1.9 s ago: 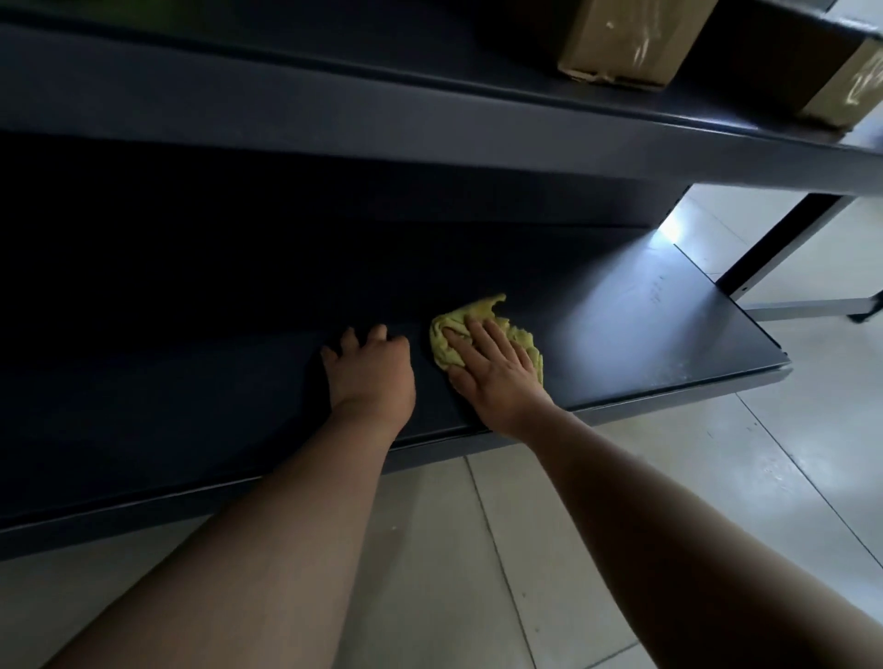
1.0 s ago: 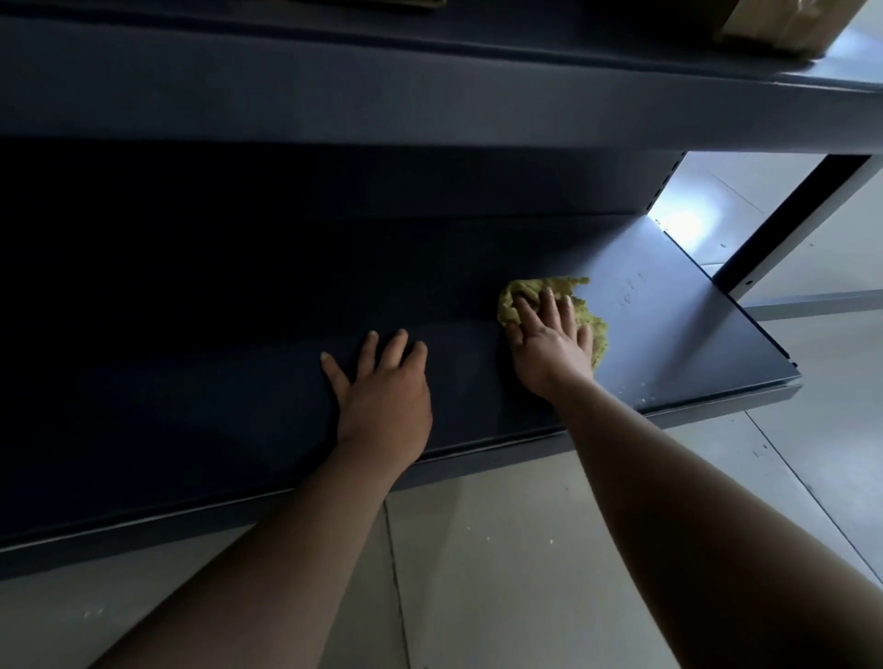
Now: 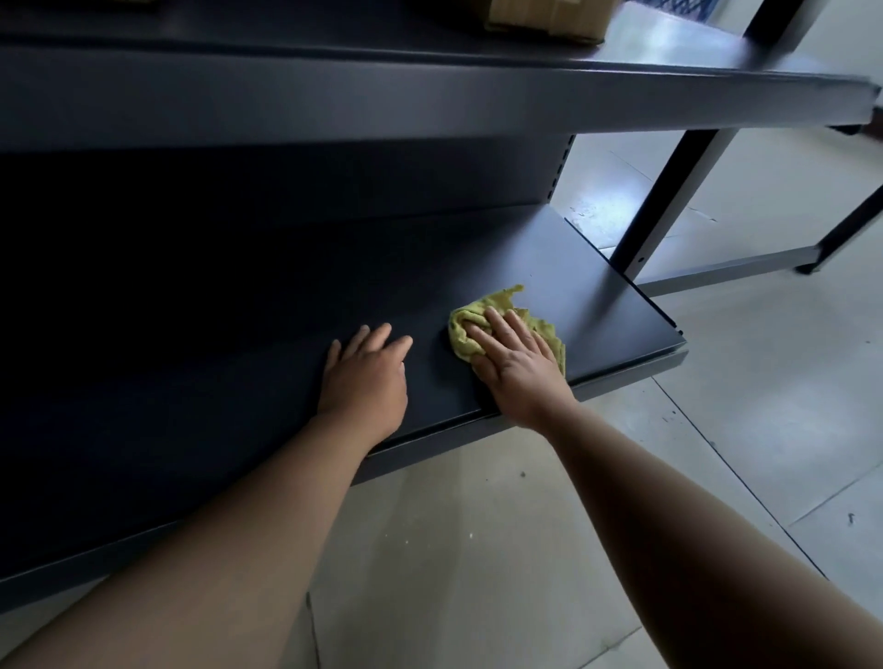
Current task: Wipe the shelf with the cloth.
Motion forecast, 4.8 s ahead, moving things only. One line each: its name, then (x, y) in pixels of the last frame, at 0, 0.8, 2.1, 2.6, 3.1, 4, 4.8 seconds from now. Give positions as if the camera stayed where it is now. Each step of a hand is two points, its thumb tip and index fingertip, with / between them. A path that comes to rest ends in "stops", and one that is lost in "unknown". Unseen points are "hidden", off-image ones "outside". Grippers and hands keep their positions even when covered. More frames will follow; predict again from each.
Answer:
yellow-green cloth: (505, 332) (523, 314) (587, 288) (649, 305) (612, 333) (450, 288) (514, 318)
left hand: (397, 354)/(406, 324) (433, 337)/(434, 306) (503, 310)/(500, 284) (522, 311)/(519, 284) (508, 331)/(501, 301) (395, 354)/(380, 317) (380, 368)/(372, 333)
right hand: (476, 351)/(471, 318) (494, 338)/(480, 305) (545, 295)/(552, 266) (603, 298)/(626, 281) (561, 338)/(587, 315) (410, 312)/(418, 277) (476, 338)/(485, 302)

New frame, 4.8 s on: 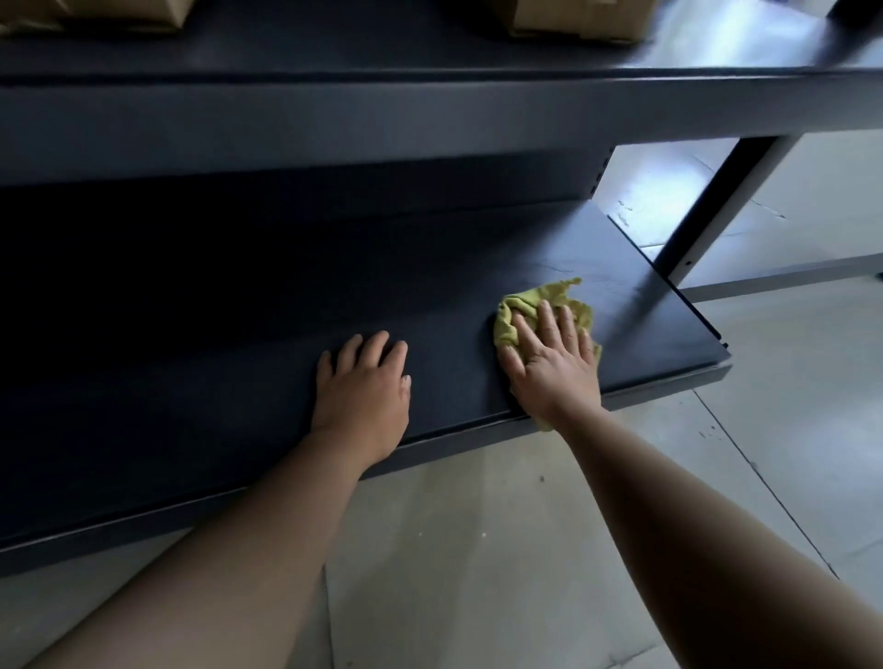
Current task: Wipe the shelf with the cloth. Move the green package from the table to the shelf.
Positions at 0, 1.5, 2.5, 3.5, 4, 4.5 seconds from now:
yellow-green cloth: (545, 324) (555, 371) (437, 390) (646, 325) stops
left hand: (405, 369)/(401, 333) (408, 411)/(396, 365) (364, 435)/(372, 391) (511, 365)/(516, 330) (585, 357)/(577, 328) unknown
right hand: (504, 343)/(517, 307) (507, 390)/(534, 354) (437, 442)/(410, 392) (621, 326)/(635, 306) (690, 339)/(689, 328) unknown

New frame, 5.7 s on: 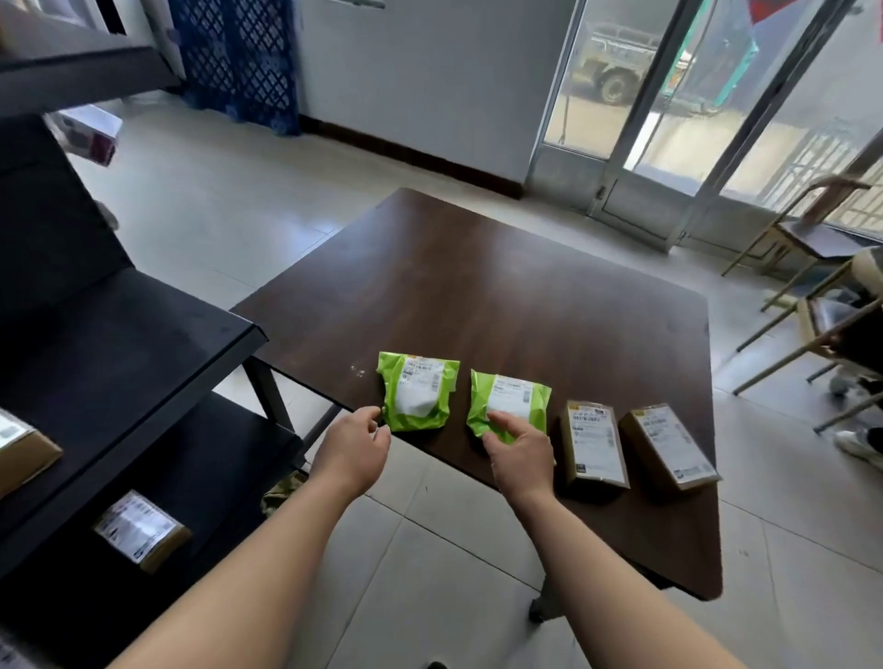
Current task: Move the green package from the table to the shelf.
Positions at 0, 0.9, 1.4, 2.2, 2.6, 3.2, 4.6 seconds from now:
green package with white label: (417, 390) (416, 392) (423, 377) (427, 375) (411, 371) (388, 407) hidden
green package with white label: (508, 404) (508, 404) (508, 404) (505, 411) (494, 395) (472, 394) outside
left hand: (384, 423)/(378, 405) (394, 389)/(390, 396) (398, 374)/(394, 375) (414, 378)/(406, 380) (401, 375)/(395, 376) (372, 421)/(343, 380) unknown
right hand: (484, 433)/(486, 414) (439, 405)/(445, 402) (460, 395)/(455, 394) (499, 413)/(533, 392) (492, 400)/(514, 372) (474, 396)/(480, 362) outside

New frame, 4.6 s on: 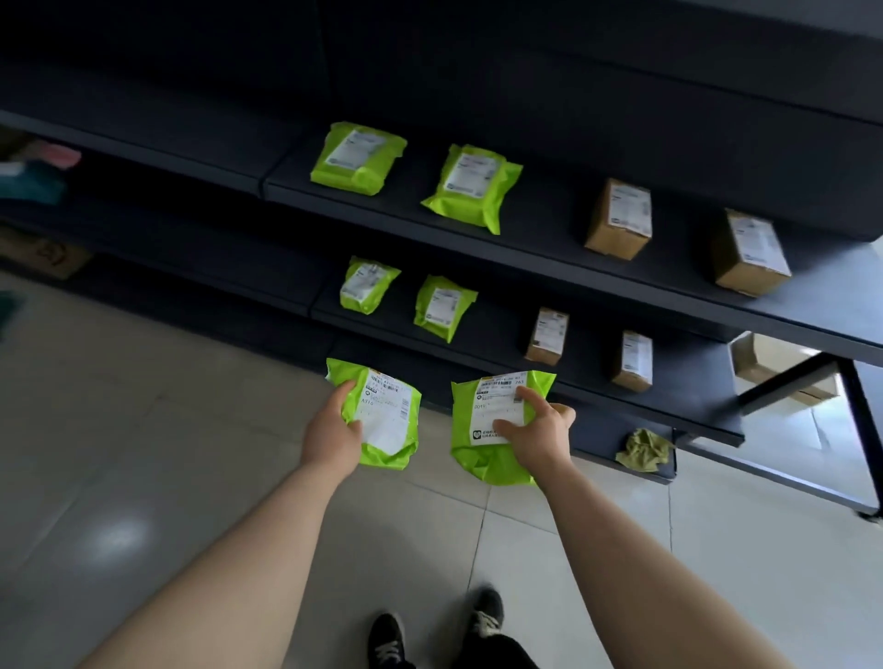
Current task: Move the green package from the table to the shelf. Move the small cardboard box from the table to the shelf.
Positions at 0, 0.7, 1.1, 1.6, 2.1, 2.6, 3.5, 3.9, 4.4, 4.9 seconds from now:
green package with white label: (378, 414) (314, 366) (304, 355) (338, 370) (366, 361) (367, 359) (373, 351) (366, 345) (366, 345) hidden
green package with white label: (499, 423) (424, 392) (394, 388) (405, 393) (425, 378) (430, 374) (439, 367) stops
left hand: (353, 422)/(353, 378) (297, 380)/(292, 350) (293, 367)/(293, 344) (331, 376)/(331, 358) (357, 364)/(356, 348) (377, 367)/(376, 352) (377, 361)/(379, 349) (399, 370)/(403, 368) (445, 322)/(451, 326) (576, 338)/(585, 345)
right hand: (498, 420)/(519, 386) (421, 381)/(438, 357) (389, 378)/(407, 361) (399, 388)/(414, 375) (420, 376)/(434, 365) (415, 378)/(421, 369) (430, 376)/(436, 366) (436, 380)/(441, 375) (488, 347)/(495, 345) (641, 413)/(648, 411)

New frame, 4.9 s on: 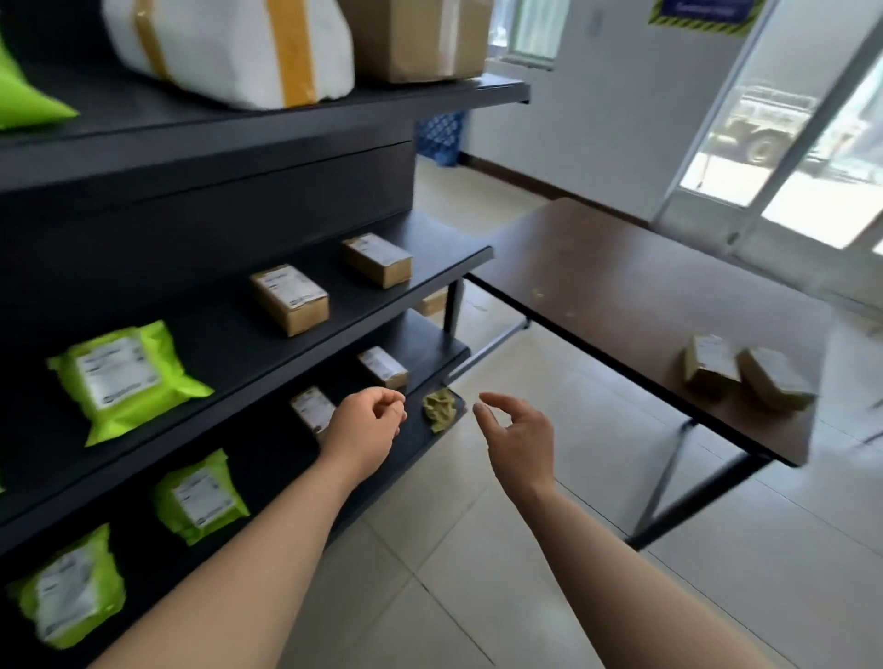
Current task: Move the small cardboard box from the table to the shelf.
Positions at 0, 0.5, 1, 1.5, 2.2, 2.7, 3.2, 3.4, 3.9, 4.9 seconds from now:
small cardboard box with label: (711, 363) (711, 363) (711, 363) (711, 363) (716, 350) (720, 348) (706, 336) (687, 328) (616, 321) (424, 451)
small cardboard box with label: (777, 378) (777, 378) (777, 378) (777, 378) (777, 378) (775, 370) (762, 361) (740, 346) (662, 315) (478, 394)
left hand: (396, 402)/(405, 400) (614, 374)/(620, 377) (721, 350)/(723, 353) (714, 337)/(702, 338) (723, 356)/(707, 341) (736, 366)/(704, 331) (726, 354)/(700, 323) (709, 346)/(679, 317) (640, 338)/(603, 314) (455, 460)/(404, 448)
right hand: (476, 403)/(475, 397) (702, 407)/(697, 403) (796, 398)/(799, 395) (798, 368)/(788, 368) (742, 367)/(727, 365) (767, 367)/(778, 355) (760, 369)/(767, 347) (742, 356)/(745, 334) (671, 332)/(663, 306) (490, 416)/(471, 389)

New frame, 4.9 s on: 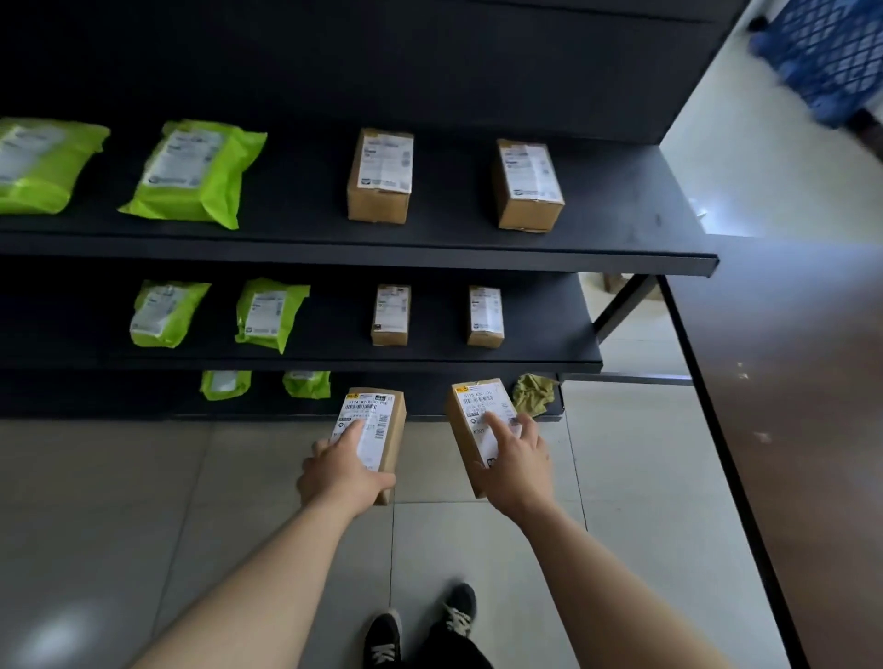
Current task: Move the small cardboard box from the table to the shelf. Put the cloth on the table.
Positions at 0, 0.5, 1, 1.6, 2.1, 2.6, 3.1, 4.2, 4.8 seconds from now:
yellow-green cloth: (533, 393) (533, 393) (533, 393) (533, 393) (533, 393) (533, 393) (529, 392) (527, 416) (554, 431)
small cardboard box with label: (368, 435) (382, 422) (381, 399) (390, 376) (392, 370) (392, 371) (394, 379) stops
small cardboard box with label: (484, 428) (471, 417) (451, 407) (453, 379) (455, 372) (454, 374) (462, 380) stops
left hand: (386, 473)/(357, 414) (397, 446)/(373, 408) (394, 415)/(376, 389) (404, 390)/(387, 369) (408, 383)/(390, 365) (411, 386)/(390, 365) (455, 385)/(458, 380) (513, 404)/(512, 400) (552, 392)/(547, 400)
right hand: (473, 464)/(485, 415) (464, 438)/(472, 406) (443, 418)/(454, 397) (445, 389)/(454, 371) (443, 379)/(456, 363) (442, 382)/(461, 364) (509, 400)/(514, 390) (536, 418)/(544, 414) (580, 429)/(579, 426)

